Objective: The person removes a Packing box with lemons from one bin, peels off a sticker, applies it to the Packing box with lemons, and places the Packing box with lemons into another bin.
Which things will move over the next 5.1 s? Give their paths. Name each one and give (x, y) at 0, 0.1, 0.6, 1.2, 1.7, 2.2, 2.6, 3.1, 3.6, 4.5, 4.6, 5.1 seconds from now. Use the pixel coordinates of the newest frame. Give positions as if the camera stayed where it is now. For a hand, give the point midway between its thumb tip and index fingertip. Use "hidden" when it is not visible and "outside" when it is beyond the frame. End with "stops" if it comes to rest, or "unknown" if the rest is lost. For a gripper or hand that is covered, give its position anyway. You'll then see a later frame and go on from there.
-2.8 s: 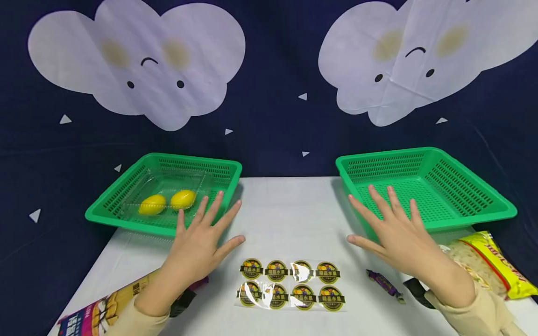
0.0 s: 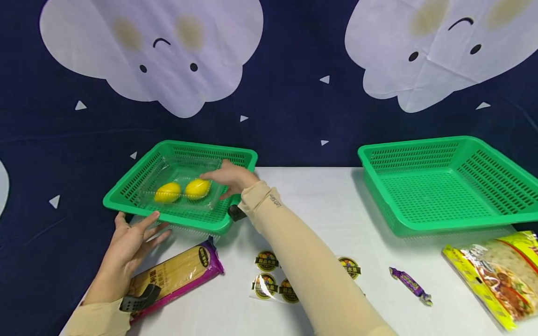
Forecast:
clear plastic box with two lemons: (182, 185) (181, 185) (181, 184) (181, 184) (181, 183) (184, 178) (185, 174) (190, 167) (220, 158) (285, 165) (291, 166) (309, 176)
right hand: (214, 167) (213, 167) (211, 170) (209, 174) (211, 174) (214, 173) (217, 171) (224, 157) (264, 143) (330, 155) (336, 156) (354, 168)

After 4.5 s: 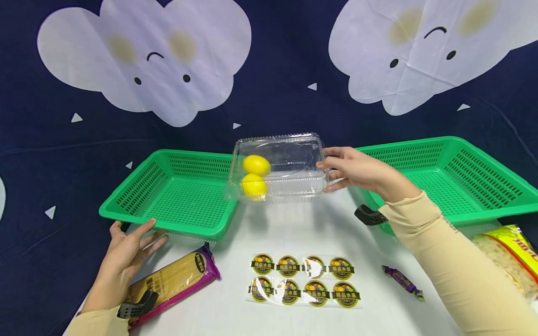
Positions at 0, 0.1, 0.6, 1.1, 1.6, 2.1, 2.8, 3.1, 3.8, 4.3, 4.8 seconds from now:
clear plastic box with two lemons: (277, 168) (283, 169) (301, 179) (305, 193) (303, 201) stops
left hand: (134, 218) (134, 218) (135, 218) (133, 218) (133, 218) (133, 219) (134, 217) (137, 217) (152, 233) (218, 256) (247, 270)
right hand: (320, 157) (326, 159) (344, 169) (345, 182) (339, 190) (340, 188) (342, 187) (343, 186) (340, 183) (298, 230) (279, 262)

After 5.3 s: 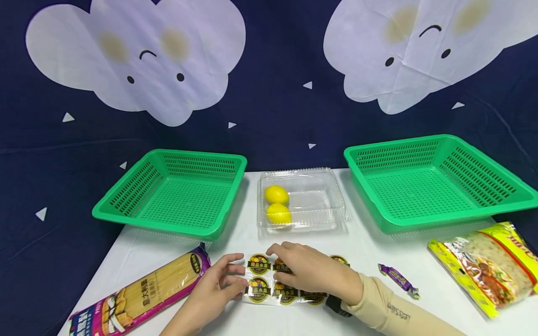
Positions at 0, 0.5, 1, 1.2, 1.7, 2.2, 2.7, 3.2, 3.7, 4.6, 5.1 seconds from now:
round black and gold sticker: (259, 264) (259, 264) (259, 264) (259, 265) (258, 264) (258, 264) (258, 264) (259, 263) (268, 253) (284, 234) (287, 231)
left hand: (246, 271) (249, 268) (250, 275) (250, 276) (249, 275) (249, 275) (248, 276) (247, 277) (245, 277) (249, 267) (271, 235)
right hand: (272, 266) (266, 266) (254, 260) (252, 261) (252, 258) (253, 256) (256, 256) (260, 254) (271, 245) (289, 227) (292, 224)

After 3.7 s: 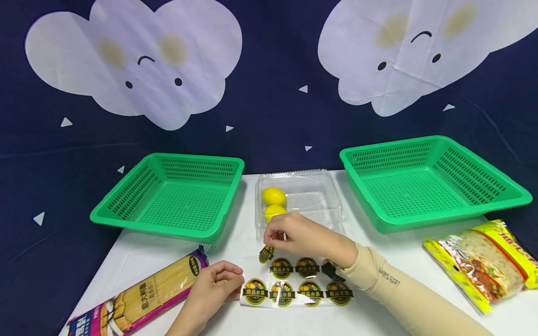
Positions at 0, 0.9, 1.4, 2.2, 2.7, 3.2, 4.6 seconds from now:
round black and gold sticker: (266, 254) (283, 235) (285, 232) (288, 231) (286, 223) (286, 207) (298, 184)
left hand: (244, 278) (248, 267) (270, 235) (281, 230) (278, 221) (278, 205) (288, 188)
right hand: (269, 245) (287, 227) (290, 224) (291, 223) (292, 219) (298, 215) (312, 189)

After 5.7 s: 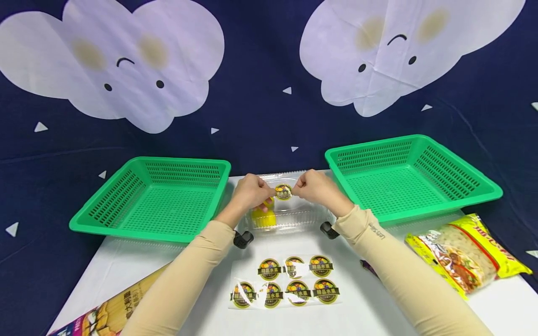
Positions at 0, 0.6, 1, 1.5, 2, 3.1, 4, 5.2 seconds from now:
left hand: (274, 196) (274, 197) (274, 198) (274, 198) (276, 196) (275, 200) (260, 192) (254, 194)
right hand: (297, 195) (297, 195) (297, 196) (296, 196) (292, 193) (295, 201) (329, 194) (466, 211)

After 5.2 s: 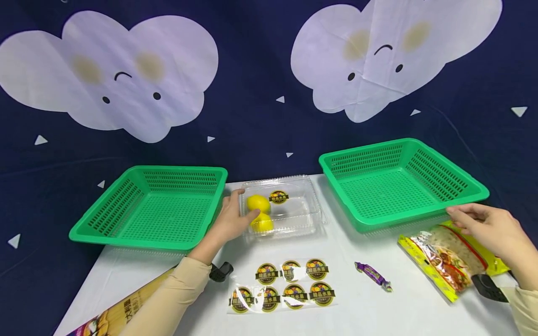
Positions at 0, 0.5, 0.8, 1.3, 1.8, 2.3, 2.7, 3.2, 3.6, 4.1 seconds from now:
clear plastic box with two lemons: (282, 207) (281, 208) (281, 208) (280, 207) (281, 207) (281, 203) (279, 192) (289, 178) (307, 168) (335, 160)
round black and gold sticker: (278, 197) (279, 197) (279, 197) (279, 197) (278, 196) (279, 192) (278, 183) (287, 167) (303, 155) (331, 148)
left hand: (250, 199) (244, 201) (246, 203) (247, 207) (249, 209) (248, 207) (246, 199) (252, 182) (269, 170) (298, 163)
right hand: (454, 211) (446, 212) (438, 215) stops

